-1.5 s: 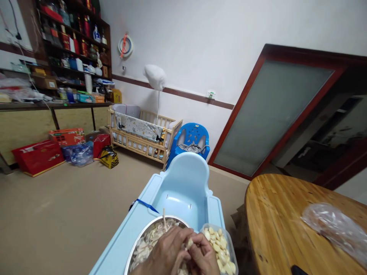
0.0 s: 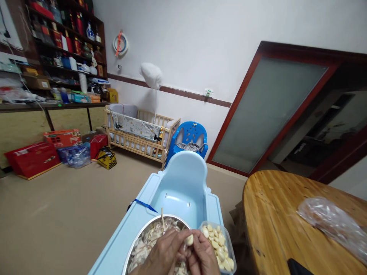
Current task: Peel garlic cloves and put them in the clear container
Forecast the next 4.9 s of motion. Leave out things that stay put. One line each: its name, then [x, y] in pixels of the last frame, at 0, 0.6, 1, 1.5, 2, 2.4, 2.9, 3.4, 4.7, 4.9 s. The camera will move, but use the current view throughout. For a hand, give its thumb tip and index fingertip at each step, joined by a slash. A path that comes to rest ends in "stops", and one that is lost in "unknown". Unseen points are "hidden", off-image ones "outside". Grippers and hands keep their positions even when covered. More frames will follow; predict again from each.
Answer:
garlic clove: [190, 240] [190, 241] [187, 244] [185, 245] [186, 249] [183, 247] [189, 236] [188, 240] [188, 245] [188, 246]
left hand: [179, 252]/[195, 235] [174, 243]/[190, 230] [176, 243]/[187, 243] [176, 240]/[178, 253] [179, 241]/[176, 254] [168, 229]/[171, 241] [165, 237]/[175, 241] [176, 239]/[185, 245] [179, 248]/[192, 234] [177, 246]/[190, 236]
right hand: [193, 236]/[190, 234] [191, 240]/[191, 233] [189, 246]/[190, 239] [187, 248]/[186, 240] [187, 245]/[182, 244] [185, 246]/[180, 237] [191, 239]/[190, 228] [189, 241]/[187, 229] [187, 252]/[185, 245] [190, 248]/[189, 241]

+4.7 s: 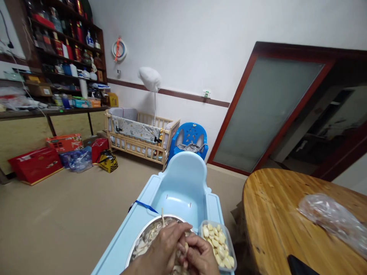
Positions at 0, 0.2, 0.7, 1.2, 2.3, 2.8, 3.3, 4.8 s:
garlic clove: [187, 244] [188, 244] [193, 238] [191, 240] [192, 237] [183, 244] [187, 235] [175, 209]
left hand: [179, 247]/[191, 232] [176, 244]/[189, 234] [177, 247]/[191, 241] [181, 246]/[192, 251] [179, 246]/[192, 236] [184, 246]/[190, 239] [188, 238]/[194, 233] [177, 206]/[180, 208]
right hand: [186, 250]/[184, 244] [189, 245]/[188, 239] [194, 237]/[194, 232] [192, 245]/[190, 235] [192, 238]/[193, 233] [181, 248]/[185, 248] [190, 237]/[191, 242] unknown

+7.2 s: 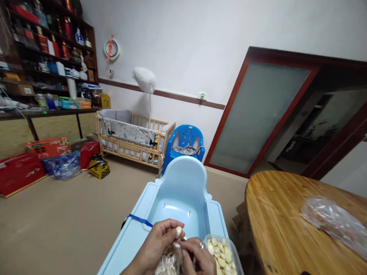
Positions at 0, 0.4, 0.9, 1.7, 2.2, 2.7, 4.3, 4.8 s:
garlic clove: [178, 231] [178, 232] [182, 243] [182, 240] [183, 243] [183, 247] [183, 243] [176, 226]
left hand: [182, 229]/[183, 226] [179, 226]/[183, 227] [185, 241]/[188, 240] [184, 239]/[186, 236] [184, 240]/[187, 239] [185, 246]/[190, 246] [187, 242]/[187, 241] [177, 220]/[179, 221]
right hand: [185, 248]/[177, 246] [183, 248]/[178, 252] [188, 245]/[184, 250] [186, 249]/[184, 259] [189, 245]/[185, 250] [191, 248]/[188, 262] unknown

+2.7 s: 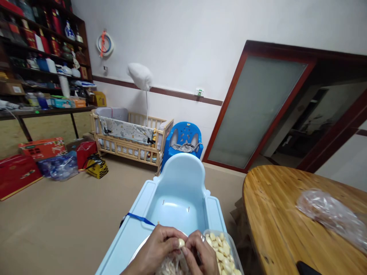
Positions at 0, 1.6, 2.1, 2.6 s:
garlic clove: [181, 243] [181, 240] [173, 223] [178, 238]
left hand: [183, 243]/[188, 242] [185, 238]/[185, 237] [175, 217]/[177, 218] [185, 246]/[181, 236]

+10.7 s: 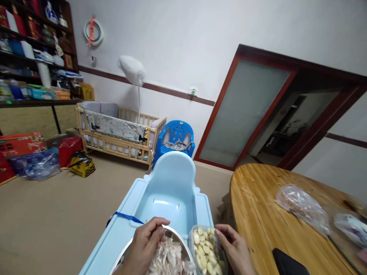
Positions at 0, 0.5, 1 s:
left hand: [164, 225]/[168, 224] [161, 223]/[164, 221] [153, 235]/[161, 236]
right hand: [214, 229]/[214, 230] [214, 222]/[212, 226] [168, 265]/[163, 260]

